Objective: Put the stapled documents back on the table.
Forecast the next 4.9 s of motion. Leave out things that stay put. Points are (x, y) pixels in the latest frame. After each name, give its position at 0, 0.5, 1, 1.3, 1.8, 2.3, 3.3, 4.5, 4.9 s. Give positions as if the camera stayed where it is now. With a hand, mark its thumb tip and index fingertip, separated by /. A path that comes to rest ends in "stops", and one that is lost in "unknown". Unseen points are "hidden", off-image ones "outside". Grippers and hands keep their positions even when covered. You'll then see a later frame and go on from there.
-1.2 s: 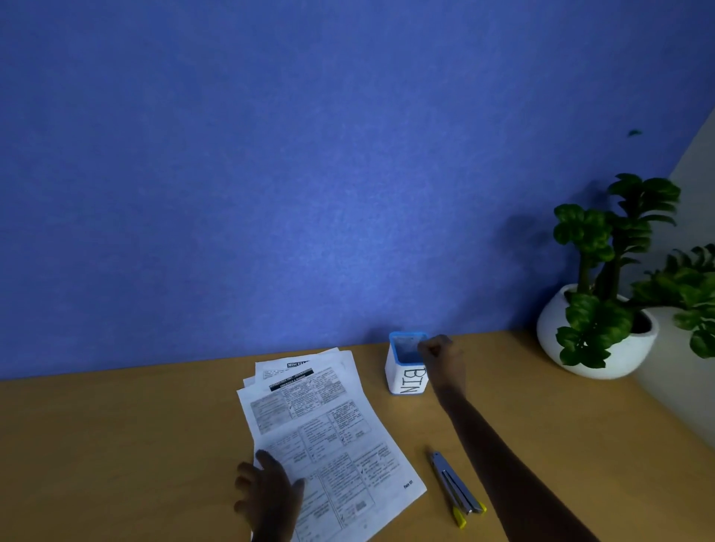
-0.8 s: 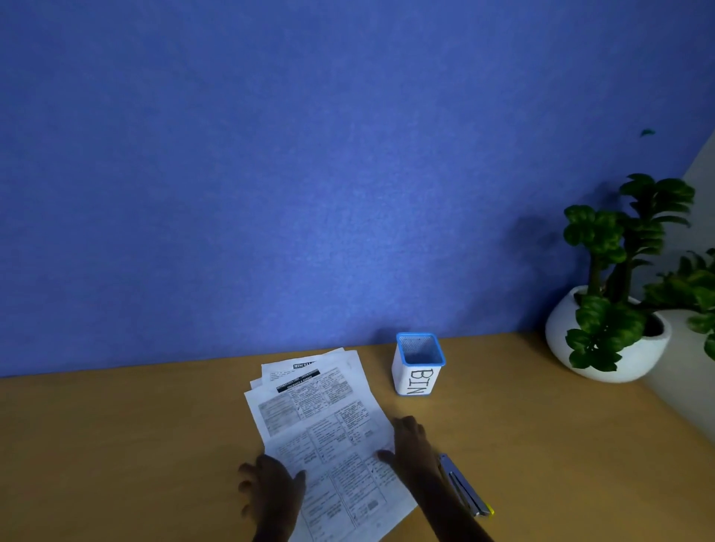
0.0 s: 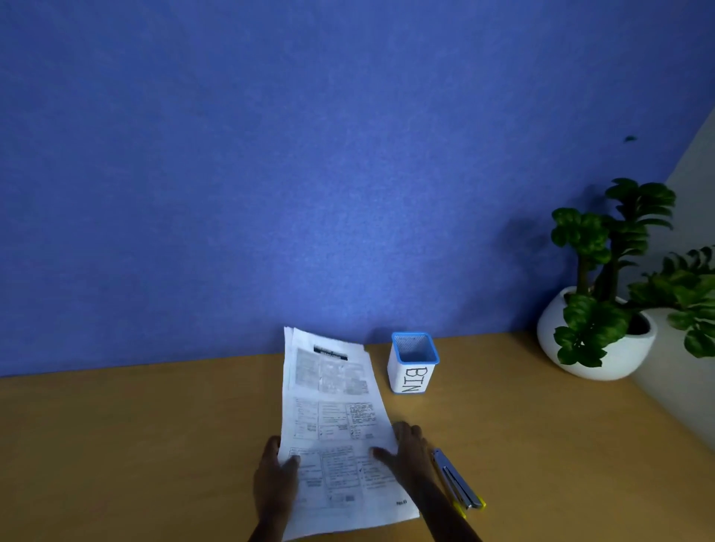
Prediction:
stack of printed papers: (338, 434) (344, 368) (342, 387) (342, 387) (329, 399) (329, 403) (360, 429) (349, 430) (356, 436)
metal stapler with yellow tips: (457, 482) hidden hidden hidden (450, 484) (455, 450) (381, 296) (385, 304) (356, 306)
left hand: (294, 461)/(287, 448) (301, 392)/(305, 375) (311, 361)/(311, 351) (309, 375)/(311, 363) (291, 366)/(294, 358) (296, 368)/(298, 359) (332, 380)/(340, 375) (324, 380)/(331, 382) (338, 379)/(343, 379)
right hand: (371, 447)/(394, 422) (394, 385)/(388, 374) (385, 373)/(385, 358) (382, 375)/(380, 362) (440, 473)/(457, 454) (440, 419)/(440, 425) (366, 299)/(374, 272) (367, 325)/(370, 288) (336, 327)/(339, 292)

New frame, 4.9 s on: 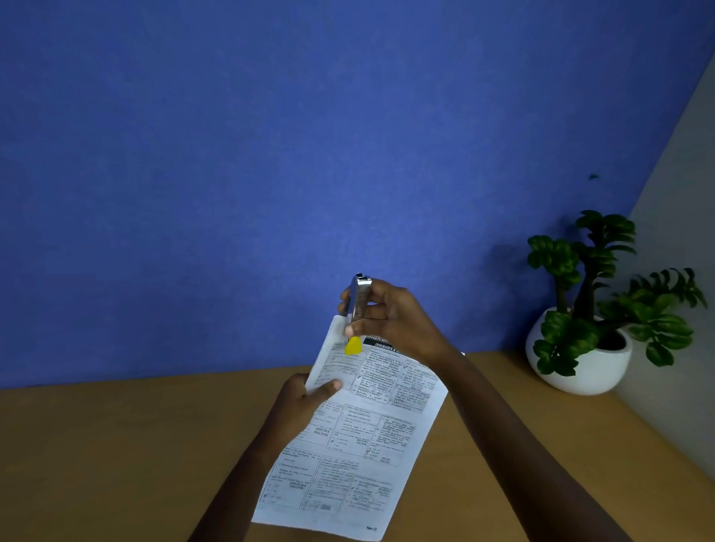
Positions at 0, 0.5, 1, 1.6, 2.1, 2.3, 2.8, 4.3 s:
stack of printed papers: (355, 430) (358, 425) (359, 427) (337, 411) (336, 410) (333, 408) (328, 396) (304, 437)
metal stapler with yellow tips: (356, 312) (346, 306) (345, 307) (429, 388) (428, 466) (427, 468) hidden (447, 484)
left hand: (340, 382)/(344, 381) (340, 378)/(344, 372) (343, 377)/(348, 373) (316, 366)/(319, 356) (312, 370)/(317, 361) (310, 370)/(313, 361) (288, 358)/(285, 343) (259, 460)/(243, 441)
right hand: (340, 332)/(342, 302) (332, 326)/(335, 301) (333, 323)/(336, 299) (420, 394)/(428, 386) (429, 462)/(435, 453) (423, 455)/(433, 449) (377, 419)/(370, 411) (400, 442)/(409, 421)

